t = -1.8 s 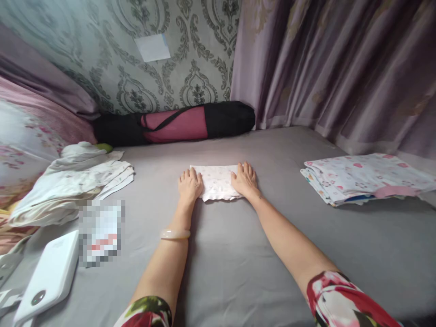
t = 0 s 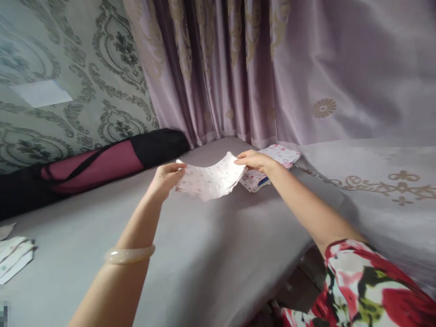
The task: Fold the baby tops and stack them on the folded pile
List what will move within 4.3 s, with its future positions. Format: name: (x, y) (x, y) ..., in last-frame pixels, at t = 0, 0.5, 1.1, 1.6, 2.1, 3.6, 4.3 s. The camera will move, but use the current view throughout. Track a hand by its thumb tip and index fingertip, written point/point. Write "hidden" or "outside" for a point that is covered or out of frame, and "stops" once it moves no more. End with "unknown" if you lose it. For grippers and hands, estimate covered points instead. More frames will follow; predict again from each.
folded pale pink baby top: (209, 180) (262, 157) (264, 160) (261, 164) (253, 161) stops
white printed long-sleeve baby top: (14, 254) (14, 254) (14, 254) (14, 254) (14, 254) (14, 254) outside
left hand: (189, 171)/(187, 167) (243, 155)/(243, 147) (250, 166)/(246, 159) (253, 172)/(249, 167) (235, 190)/(233, 190) (109, 216)/(114, 209) outside
right hand: (232, 165)/(233, 164) (283, 142)/(279, 141) (285, 141)/(281, 137) (287, 148)/(283, 146) (285, 153)/(284, 154) (159, 216)/(155, 215) (158, 217)/(154, 216)

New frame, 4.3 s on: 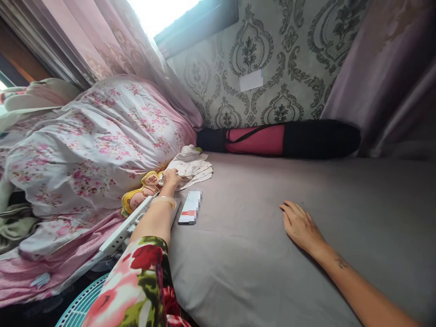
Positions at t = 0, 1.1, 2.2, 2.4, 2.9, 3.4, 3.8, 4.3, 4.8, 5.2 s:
white printed long-sleeve baby top: (189, 170) (241, 173) (307, 201) (318, 209) (311, 219) (320, 216) (317, 222) (317, 222) (323, 215) (321, 216)
left hand: (179, 178)/(179, 173) (238, 153)/(239, 152) (291, 195)/(289, 193) (290, 181)/(289, 178) (298, 193)/(297, 189) (300, 185)/(310, 184) (319, 198)/(317, 201) (312, 202)/(307, 203) (281, 192)/(283, 188) (288, 192)/(283, 190)
right hand: (286, 214)/(279, 207) (285, 212)/(279, 204) (325, 192)/(323, 191) (337, 198)/(327, 199) (339, 213)/(324, 204) (352, 206)/(338, 199) (337, 197)/(326, 194) (326, 196)/(322, 198) (352, 188)/(348, 189) (352, 189)/(348, 191)

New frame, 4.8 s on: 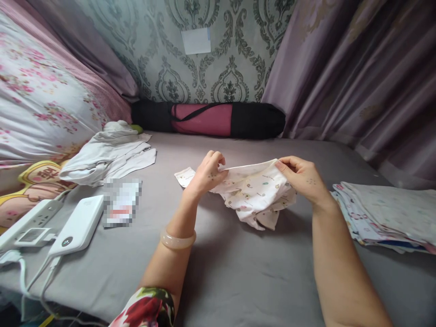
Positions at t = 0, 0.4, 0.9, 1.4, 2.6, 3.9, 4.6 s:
white printed long-sleeve baby top: (252, 191) (251, 191) (252, 192) (251, 192) (246, 193) (247, 183) (248, 203)
left hand: (224, 172)/(225, 167) (229, 171)/(226, 169) (229, 176)/(225, 173) (232, 169)/(227, 173) (226, 166)/(220, 170) (202, 147)/(199, 147) (198, 149)/(195, 149)
right hand: (275, 163)/(273, 164) (275, 164)/(273, 165) (275, 166)/(275, 168) (269, 169)/(269, 170) (272, 173)/(270, 175) (303, 155)/(302, 152) (313, 171)/(304, 167)

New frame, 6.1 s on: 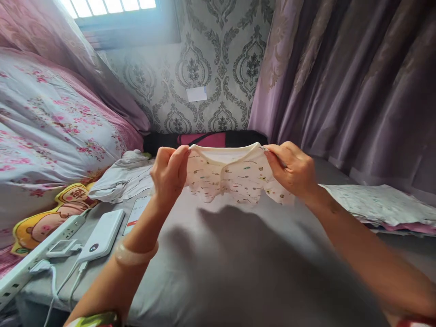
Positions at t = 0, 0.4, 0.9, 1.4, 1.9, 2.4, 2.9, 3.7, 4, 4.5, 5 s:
white printed long-sleeve baby top: (228, 177) (230, 250) (229, 235) (228, 211) (227, 204) (227, 199) (228, 197) (229, 194) (228, 193) (229, 192) (231, 189)
left hand: (187, 154)/(187, 148) (193, 171)/(194, 170) (213, 190)/(209, 192) (214, 177)/(210, 178) (214, 172)/(211, 174) (201, 181)/(200, 177) (242, 184)/(245, 182) (255, 184)/(254, 179) (257, 187)/(255, 180) (261, 189)/(256, 180) (263, 191)/(255, 180)
right hand: (268, 154)/(263, 149) (269, 171)/(265, 172) (250, 194)/(253, 195) (245, 180)/(248, 181) (244, 174)/(246, 175) (260, 174)/(261, 182) (269, 195)/(270, 191) (292, 191)/(285, 189) (296, 196)/(295, 192) (294, 186)/(296, 186) (297, 186)/(295, 186)

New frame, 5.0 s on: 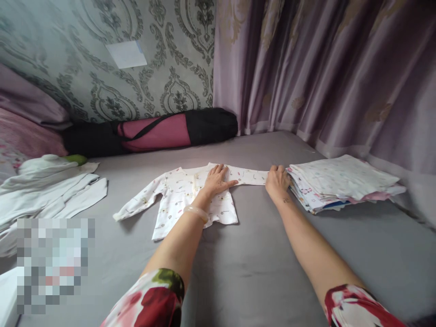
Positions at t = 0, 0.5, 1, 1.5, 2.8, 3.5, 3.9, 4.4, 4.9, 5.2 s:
left hand: (237, 182)/(228, 169) (229, 180)/(228, 167) (237, 184)/(228, 168) (204, 178)/(202, 171) (158, 222)/(150, 228) (191, 204)/(193, 195) (190, 224)/(191, 202) (189, 274)/(198, 243) (172, 231)/(179, 230) (131, 196)/(130, 198)
right hand: (271, 170)/(269, 169) (222, 170)/(227, 166) (251, 177)/(256, 170) (237, 183)/(236, 175) (236, 215)/(244, 216) (201, 193)/(202, 182) (202, 215)/(200, 196) (208, 250)/(196, 240) (196, 246)/(188, 231) (197, 258)/(187, 247)

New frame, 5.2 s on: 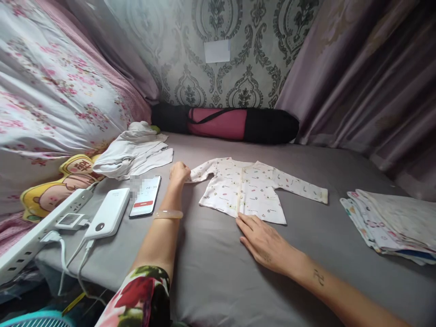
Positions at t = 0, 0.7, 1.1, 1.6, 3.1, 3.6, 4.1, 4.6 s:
left hand: (190, 169)/(190, 170) (195, 176)/(194, 175) (192, 172)/(189, 169) unknown
right hand: (243, 238)/(233, 225) (225, 165)/(220, 164) (220, 165)/(218, 163) (218, 164)/(217, 161) (177, 179)/(178, 164) (173, 168)/(174, 158) (205, 181)/(212, 171) (199, 190)/(208, 177)

